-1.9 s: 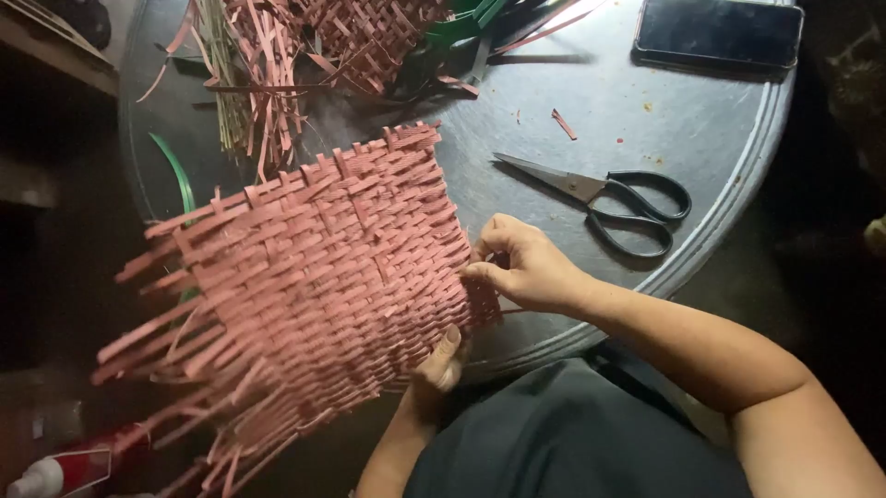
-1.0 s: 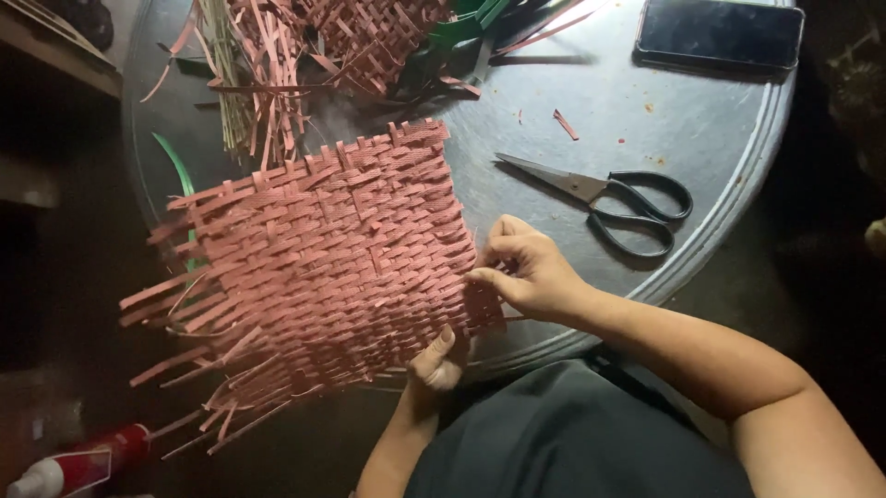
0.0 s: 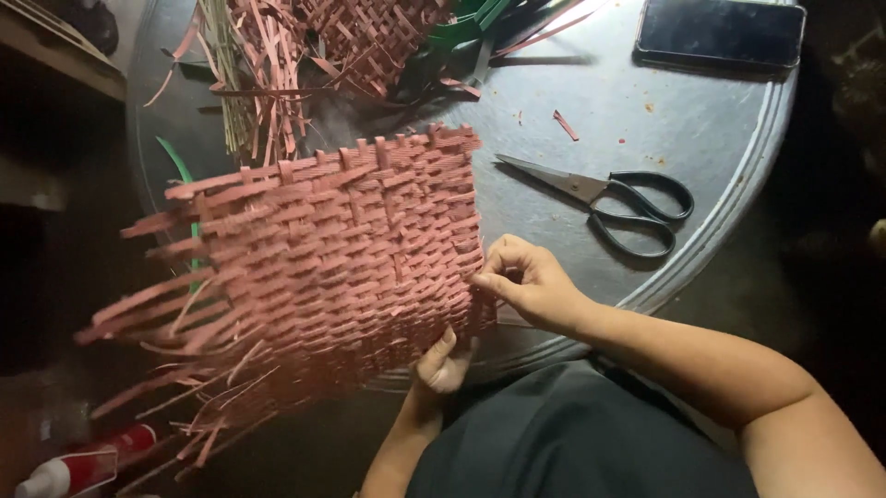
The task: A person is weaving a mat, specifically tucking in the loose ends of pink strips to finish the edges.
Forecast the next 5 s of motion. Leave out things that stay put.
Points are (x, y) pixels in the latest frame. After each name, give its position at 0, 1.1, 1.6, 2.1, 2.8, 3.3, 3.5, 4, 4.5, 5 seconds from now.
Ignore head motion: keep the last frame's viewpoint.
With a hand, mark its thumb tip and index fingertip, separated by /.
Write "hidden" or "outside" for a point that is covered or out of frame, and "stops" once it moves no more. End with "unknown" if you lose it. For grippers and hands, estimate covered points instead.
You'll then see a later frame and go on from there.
pink woven mat: (363, 270) (381, 269) (392, 259) stops
left hand: (449, 323)/(453, 293) (469, 310)/(484, 285) (447, 349)/(461, 334) (437, 283)/(436, 278) (439, 285)/(436, 274) (435, 285)/(435, 275) (436, 287)/(437, 276) (432, 282)/(428, 278) (431, 276)/(424, 285) (433, 272)/(419, 288)
right hand: (475, 277)/(483, 287) (468, 271)/(477, 271) (473, 265)/(475, 261) (481, 270)/(484, 264) (479, 285)/(477, 265) (483, 279)/(475, 269) (482, 282)/(475, 272) (474, 273)/(471, 269) (477, 268)/(478, 264) (477, 258)/(478, 261)

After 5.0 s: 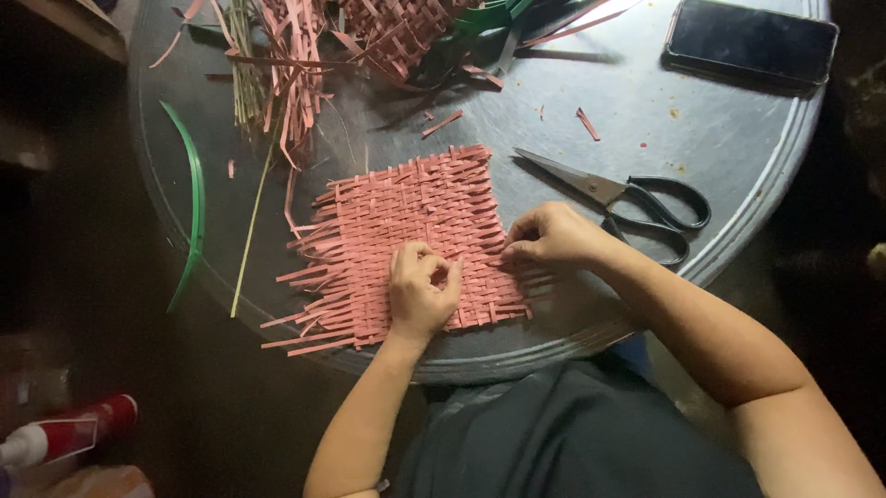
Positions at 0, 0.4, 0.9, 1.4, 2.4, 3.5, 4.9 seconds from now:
left hand: (462, 260)/(446, 276) (461, 262)/(449, 275) (453, 259)/(444, 275) (446, 259)/(439, 278) (454, 263)/(443, 278) (449, 259)/(443, 276) (450, 302)/(454, 282)
right hand: (508, 249)/(508, 252) (511, 246)/(511, 244) (508, 252)/(511, 247) (496, 257)/(510, 248) (483, 260)/(487, 254) (470, 256)/(458, 253) (464, 262)/(463, 263)

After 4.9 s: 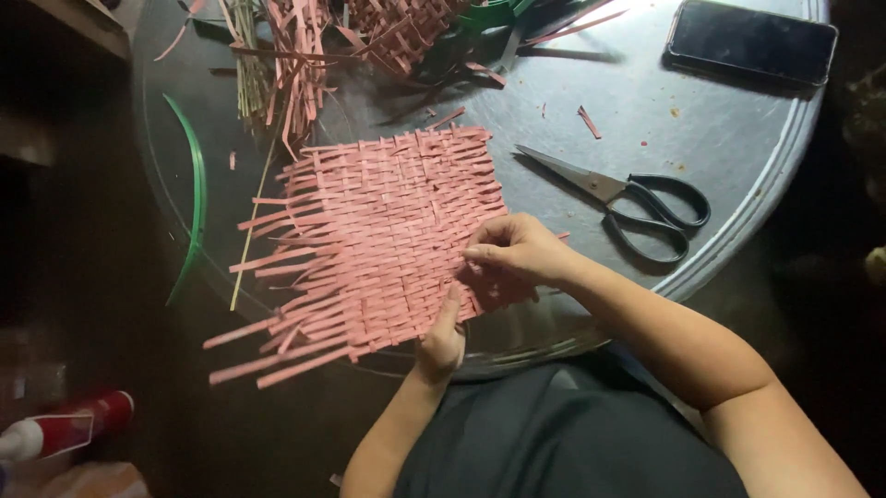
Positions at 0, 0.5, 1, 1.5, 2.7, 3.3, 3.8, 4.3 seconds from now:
left hand: (450, 300)/(454, 280) (447, 299)/(453, 276) (452, 312)/(453, 291) (451, 320)/(451, 299) (461, 284)/(460, 274) (443, 298)/(440, 271) (440, 304)/(429, 274) (427, 305)/(436, 288)
right hand: (465, 260)/(464, 262) (470, 257)/(475, 261) (477, 263)/(477, 265) (483, 259)/(481, 260) (474, 269)/(476, 267) (480, 266)/(480, 257) (496, 240)/(498, 238) (489, 268)/(486, 231)

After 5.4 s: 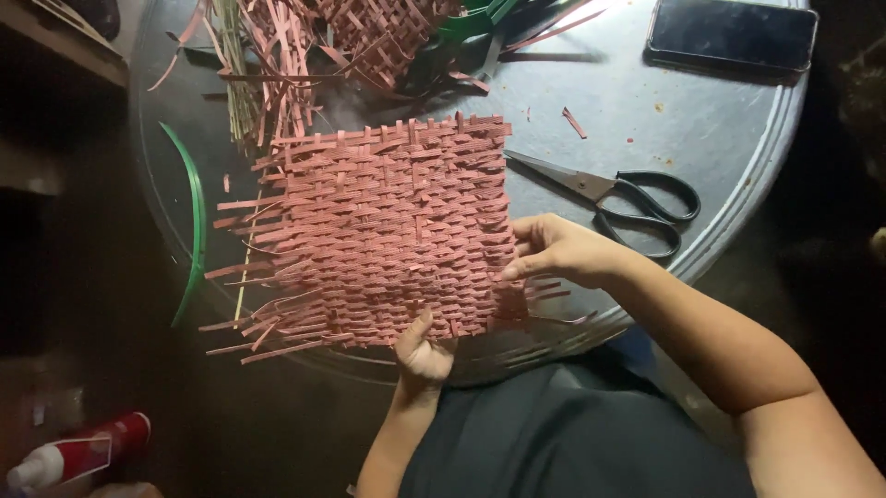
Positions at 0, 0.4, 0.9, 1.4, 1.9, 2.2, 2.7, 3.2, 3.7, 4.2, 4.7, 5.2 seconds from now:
pink woven mat: (399, 235) (404, 236) (399, 235) (397, 236) (424, 238) (429, 238) (424, 241) stops
left hand: (431, 324)/(431, 305) (434, 324)/(434, 305) (424, 329)/(423, 312) (434, 324)/(434, 306) (468, 378)/(473, 368) (444, 271)/(439, 260) (448, 275)/(447, 270) (441, 262)/(435, 275) (441, 262)/(435, 273) (442, 266)/(437, 271) (444, 262)/(436, 270) (446, 262)/(444, 264)
right hand: (502, 280)/(487, 259) (494, 278)/(486, 264) (500, 268)/(502, 262) (492, 265)/(500, 271) (505, 242)/(518, 246) (499, 243)/(513, 245) (497, 246)/(507, 244) (502, 245)/(503, 223) (481, 283)/(464, 265) (483, 291)/(467, 262) (486, 288)/(466, 264) (562, 250)/(550, 229)

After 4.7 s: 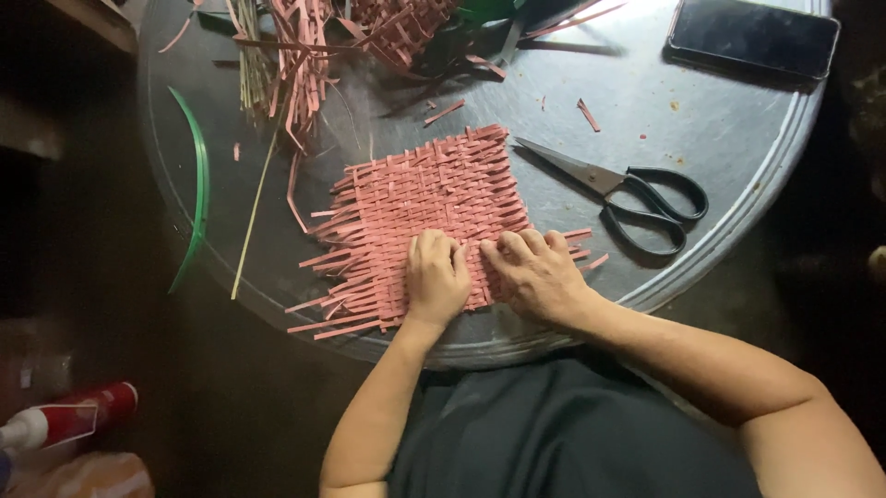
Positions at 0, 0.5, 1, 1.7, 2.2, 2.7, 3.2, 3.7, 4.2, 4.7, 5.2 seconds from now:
pink woven mat: (446, 230) (445, 230) (438, 232) (438, 235) (435, 237) (422, 245) (416, 233) (426, 233) (407, 233) (400, 243) (399, 246)
left hand: (464, 248)/(456, 256) (467, 248)/(465, 250) (522, 278)/(517, 247) (515, 288)/(518, 251) (516, 316)/(511, 320) (456, 288)/(475, 271) (475, 285)/(487, 271) (474, 297)/(476, 280) (486, 315)/(479, 299) (487, 304)/(490, 290) (492, 304)/(476, 293)
right hand: (506, 277)/(488, 252) (587, 243)/(577, 221) (570, 231)/(564, 223) (556, 256)/(545, 249) (529, 234)/(534, 236) (521, 275)/(518, 271) (517, 273)/(511, 270) (531, 255)/(529, 258) (505, 264)/(509, 266) (506, 269)/(510, 270) (501, 270)/(503, 270)

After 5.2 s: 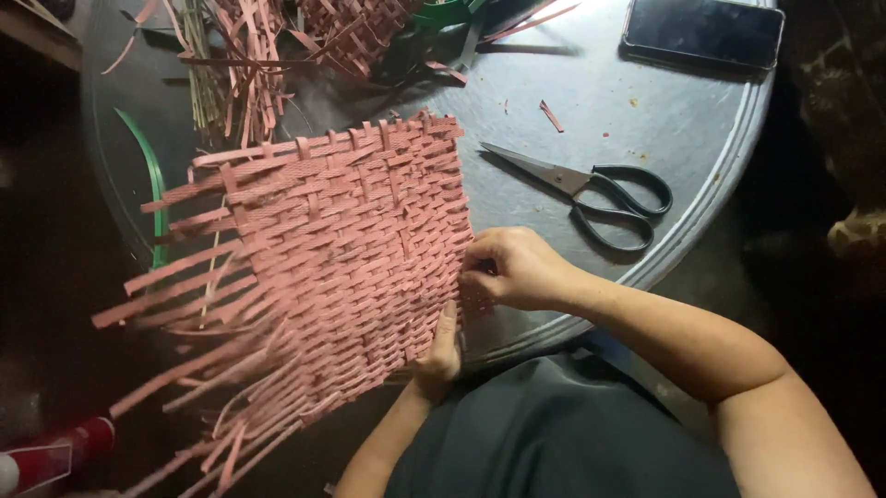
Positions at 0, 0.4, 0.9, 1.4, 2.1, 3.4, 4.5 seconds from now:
pink woven mat: (363, 260) (364, 246) (361, 248) (365, 245) (373, 248) stops
left hand: (462, 311)/(444, 301) (447, 322)/(444, 307) (433, 315)/(438, 310) (434, 326)/(427, 312) (450, 320)/(447, 302) (418, 283)/(422, 275) (427, 277)/(421, 284)

